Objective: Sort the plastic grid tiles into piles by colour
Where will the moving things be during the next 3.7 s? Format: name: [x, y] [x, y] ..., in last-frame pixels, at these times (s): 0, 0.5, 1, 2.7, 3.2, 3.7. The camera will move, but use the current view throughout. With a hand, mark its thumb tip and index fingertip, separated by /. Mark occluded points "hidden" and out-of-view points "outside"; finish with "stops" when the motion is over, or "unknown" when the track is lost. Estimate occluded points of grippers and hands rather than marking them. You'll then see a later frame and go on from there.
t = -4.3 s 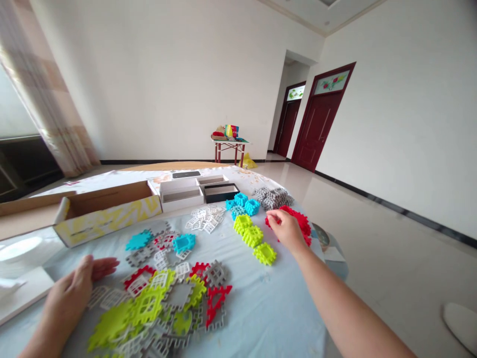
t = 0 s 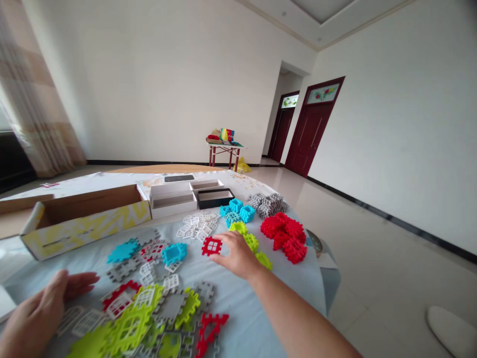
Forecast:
red window tile: [212, 246] [283, 213] hidden hidden hidden hidden
red triangular tile: [211, 331] [211, 331] [211, 331] [208, 279] [279, 238] hidden
right hand: [212, 258]/[213, 238] [282, 215]/[286, 208] [259, 219]/[258, 212] [208, 287]/[204, 284] [281, 232]/[275, 229] [270, 235]/[264, 233]

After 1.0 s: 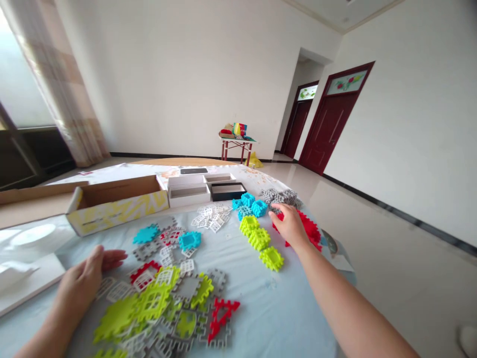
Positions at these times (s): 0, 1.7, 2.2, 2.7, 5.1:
red triangular tile: [221, 315] [219, 267] [291, 235] hidden hidden
red square frame tile: [145, 272] [145, 272] [145, 272] [145, 272] [224, 236]
right hand: [271, 214]/[270, 207] [220, 274]/[216, 271] [293, 229]/[287, 226] [282, 231]/[275, 228] [226, 248]/[224, 229]

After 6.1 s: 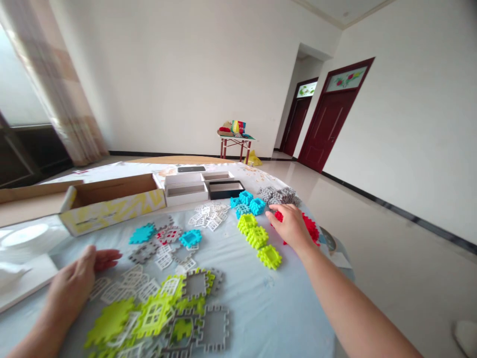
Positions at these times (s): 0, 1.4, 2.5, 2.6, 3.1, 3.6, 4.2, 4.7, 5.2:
white window insert: [100, 288] [100, 288] [100, 288] [100, 288] [100, 288] [100, 288] [108, 288] [204, 210] hidden
left hand: [96, 246]/[116, 257] [197, 252]/[200, 245] [167, 237]/[167, 238] [160, 246]/[164, 243] [139, 262]/[131, 261] [129, 282]/[117, 279] [111, 282]/[87, 293] [202, 207]/[194, 214] [145, 221]/[139, 226]
right hand: [268, 214]/[268, 209] [219, 256]/[214, 257] stops

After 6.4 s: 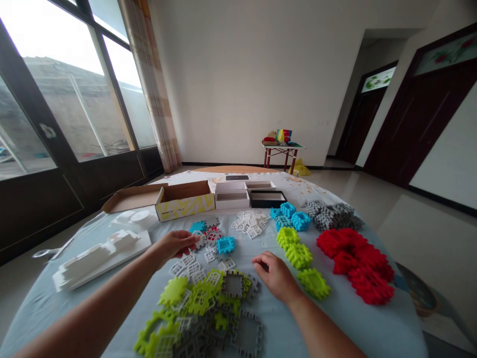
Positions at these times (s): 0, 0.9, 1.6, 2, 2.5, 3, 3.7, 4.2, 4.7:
white window insert: [189, 259] [189, 259] [189, 259] [188, 259] [241, 224] [241, 223] hidden hidden hidden
white window insert: hidden hidden hidden [191, 264] [191, 264] [191, 264] [190, 266] [214, 240] [243, 221]
left hand: [201, 236]/[195, 246] [181, 258]/[179, 256] [178, 263]/[175, 264] [182, 260]/[171, 260] [242, 217]/[236, 225] [204, 232]/[198, 235] [192, 262]/[182, 260] [219, 236]/[218, 242] [245, 212]/[238, 209]

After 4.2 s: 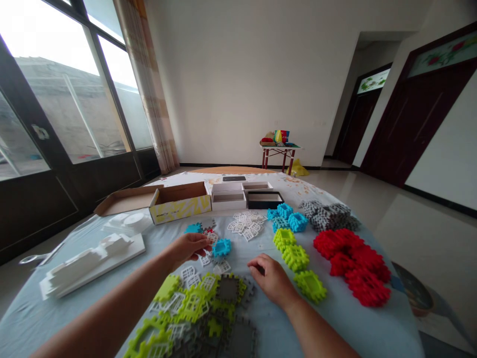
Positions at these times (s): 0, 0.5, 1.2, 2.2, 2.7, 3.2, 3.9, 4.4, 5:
white window insert: [208, 244] [239, 223] hidden hidden hidden hidden hidden hidden hidden
white window insert: [189, 272] [189, 272] [189, 272] [214, 246] [235, 222] hidden hidden hidden hidden
white window insert: hidden hidden hidden hidden hidden [194, 280] [194, 280] [202, 264] [221, 235]
left hand: [214, 240]/[213, 245] [241, 214]/[234, 211] [185, 273]/[187, 267] [218, 247]/[209, 254] [237, 219]/[232, 218] [209, 256]/[206, 258] [205, 262]/[202, 260] [207, 268]/[201, 262] [226, 239]/[216, 241]

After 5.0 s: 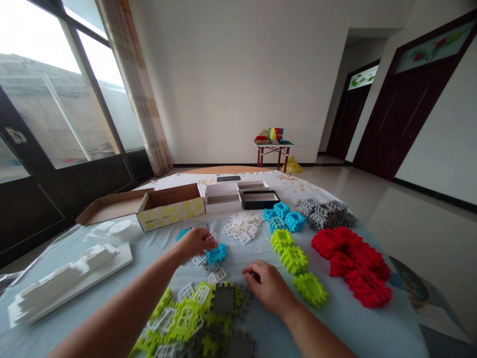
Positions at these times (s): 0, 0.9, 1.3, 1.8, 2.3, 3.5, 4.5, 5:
white window insert: [199, 260] [199, 260] [199, 260] [189, 272] [222, 243] hidden hidden hidden
grey square frame tile: [238, 347] [238, 347] [238, 347] [238, 347] [238, 347] [238, 347] outside [230, 332]
grey square frame tile: [224, 300] [224, 300] [224, 300] [224, 300] [224, 300] [224, 300] [230, 265] [227, 258]
solid lime green tile: [157, 307] [157, 307] [157, 307] [157, 307] [157, 307] [157, 307] [152, 287] [149, 282]
lime green window tile: [185, 318] [185, 318] [185, 318] [185, 318] [185, 318] hidden [180, 272] [178, 267]
lime green frame tile: outside outside outside outside outside outside [197, 281] [198, 277]
grey square frame tile: outside outside outside outside hidden hidden [191, 336] [191, 328]
left hand: [220, 245]/[210, 248] [195, 266]/[193, 267] [200, 269]/[202, 266] [188, 279]/[187, 271] [228, 242]/[219, 246] outside/[235, 353] outside/[183, 311] [167, 352]/[178, 294]
right hand: [247, 275]/[241, 277] [248, 277]/[243, 277] [248, 278]/[243, 278] [248, 278]/[243, 278] [248, 277]/[242, 277] [247, 276]/[243, 277] outside/[227, 291] [208, 326]/[216, 277]

